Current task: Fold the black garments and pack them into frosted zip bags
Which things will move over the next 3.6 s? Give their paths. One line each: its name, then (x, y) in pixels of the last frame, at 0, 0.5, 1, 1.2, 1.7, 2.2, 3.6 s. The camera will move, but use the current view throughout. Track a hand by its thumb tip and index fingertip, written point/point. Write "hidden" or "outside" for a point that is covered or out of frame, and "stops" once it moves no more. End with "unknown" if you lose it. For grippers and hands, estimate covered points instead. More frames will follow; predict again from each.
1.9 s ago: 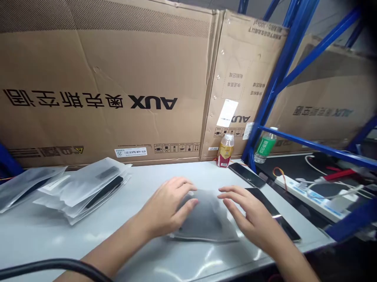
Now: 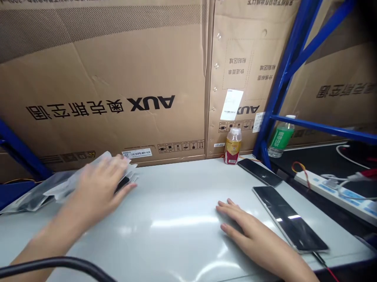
frosted zip bag: (82, 176) (85, 181) (85, 181) (85, 181) (82, 175) (176, 196) (178, 198)
left hand: (133, 182)/(129, 164) (193, 232)/(202, 199) (190, 233)/(200, 202) (192, 234)/(201, 202) (116, 172)/(119, 169) (178, 208)/(190, 200) (163, 202)/(164, 211)
right hand: (222, 224)/(215, 207) (191, 228)/(195, 200) (192, 228)/(195, 201) (193, 227)/(195, 200) (195, 225)/(196, 202) (202, 220)/(203, 192) (200, 197)/(193, 200)

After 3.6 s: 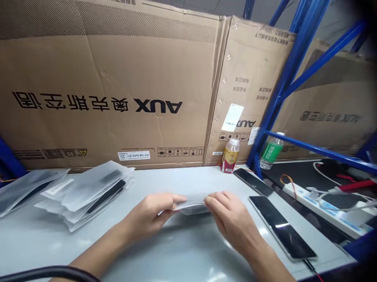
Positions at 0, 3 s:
frosted zip bag: (192, 205) (193, 178)
left hand: (174, 209)/(176, 219) (156, 256)/(168, 246)
right hand: (211, 205)/(204, 208) (243, 258)/(230, 240)

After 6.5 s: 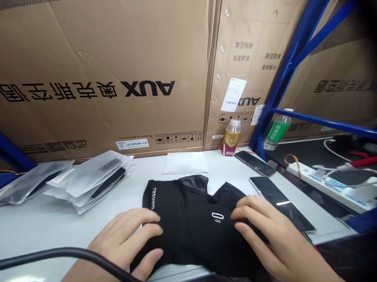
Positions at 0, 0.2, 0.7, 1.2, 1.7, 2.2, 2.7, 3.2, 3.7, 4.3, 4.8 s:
frosted zip bag: (91, 172) (91, 172) (91, 172) (93, 169) (157, 154) (181, 189) (181, 190) (200, 184) (200, 184) (188, 187) (187, 164)
black garment: hidden hidden hidden hidden hidden hidden hidden hidden (201, 190) (219, 201) (269, 186)
right hand: (233, 233)/(226, 228) (217, 223)/(210, 200) (200, 199)/(194, 183) (226, 201)/(215, 185) (219, 196)/(211, 175) (209, 206)/(204, 208) (208, 213)/(214, 222) (236, 189)/(243, 197) (233, 198)/(222, 198) (248, 194)/(236, 193) (270, 169)/(266, 165)

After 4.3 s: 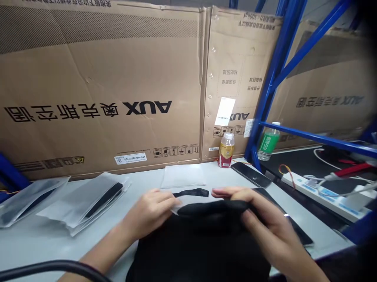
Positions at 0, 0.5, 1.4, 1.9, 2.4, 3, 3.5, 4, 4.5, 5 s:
frosted zip bag: (186, 201) (184, 178) (182, 176) stops
black garment: hidden hidden (209, 231) (200, 234) (203, 243) (192, 239) (196, 266) stops
frosted zip bag: (82, 198) (82, 198) (82, 198) (82, 198) (82, 198) (82, 198) (102, 189) (181, 208) (184, 202) (192, 209)
black garment: (105, 199) (105, 199) (105, 199) (105, 199) (105, 199) (105, 199) (109, 185) (181, 213) (188, 213) (196, 224)
left hand: (170, 201)/(179, 204) (177, 179)/(184, 173) (146, 224)/(170, 222) unknown
right hand: (239, 207)/(228, 207) (258, 182)/(255, 178) (239, 221)/(218, 207) (241, 249)/(234, 235) (217, 217)/(209, 200) (219, 225)/(211, 204) (221, 222)/(213, 204) (198, 240)/(188, 223) (207, 218)/(192, 201) (209, 226)/(200, 216)

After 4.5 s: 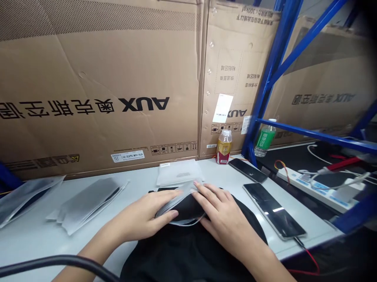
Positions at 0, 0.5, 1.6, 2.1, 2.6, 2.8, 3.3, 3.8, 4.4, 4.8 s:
frosted zip bag: (184, 197) (191, 204) (182, 171) stops
black garment: (187, 208) (196, 218) (212, 189) (211, 215) (194, 229) (185, 227) (206, 227) (200, 225) (200, 234) (204, 239)
left hand: (177, 215)/(188, 192) (174, 223)/(194, 200) (210, 205)/(212, 191) (177, 219)/(191, 214) (166, 230)/(176, 225) (164, 203)/(168, 202) (176, 200)/(175, 199) (173, 251)/(185, 220) (174, 235)/(168, 241) (183, 212)/(188, 196)
right hand: (206, 212)/(191, 196) (208, 220)/(199, 211) (229, 202)/(227, 189) (234, 221)/(228, 212) (219, 231)/(194, 199) (205, 244)/(192, 202) (273, 204)/(274, 220) (232, 243)/(222, 221) (238, 225)/(233, 220) (220, 213)/(213, 199)

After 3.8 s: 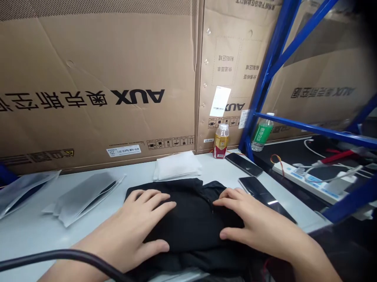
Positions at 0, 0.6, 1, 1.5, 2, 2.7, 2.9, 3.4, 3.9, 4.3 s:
black garment: (190, 218) (189, 227) (194, 231) (195, 227) (192, 252) stops
frosted zip bag: (84, 197) (84, 197) (84, 197) (84, 197) (86, 191) (183, 196) (178, 196) (174, 199) (187, 209) (178, 202)
black garment: hidden hidden hidden hidden hidden hidden hidden hidden (187, 216) (179, 220)
left hand: (165, 243)/(178, 214) (166, 228)/(159, 234) (177, 205)/(182, 190) (182, 227)/(195, 206) (111, 179)/(109, 181) (192, 226)/(196, 205) (185, 214)/(193, 212) (192, 219)/(192, 224) unknown
right hand: (222, 234)/(214, 214) (229, 217)/(225, 213) (212, 207)/(206, 193) (209, 212)/(202, 189) (221, 219)/(211, 194) (204, 207)/(203, 214) (207, 207)/(205, 217) (206, 213)/(206, 224) (232, 206)/(221, 214) (195, 224)/(183, 218)

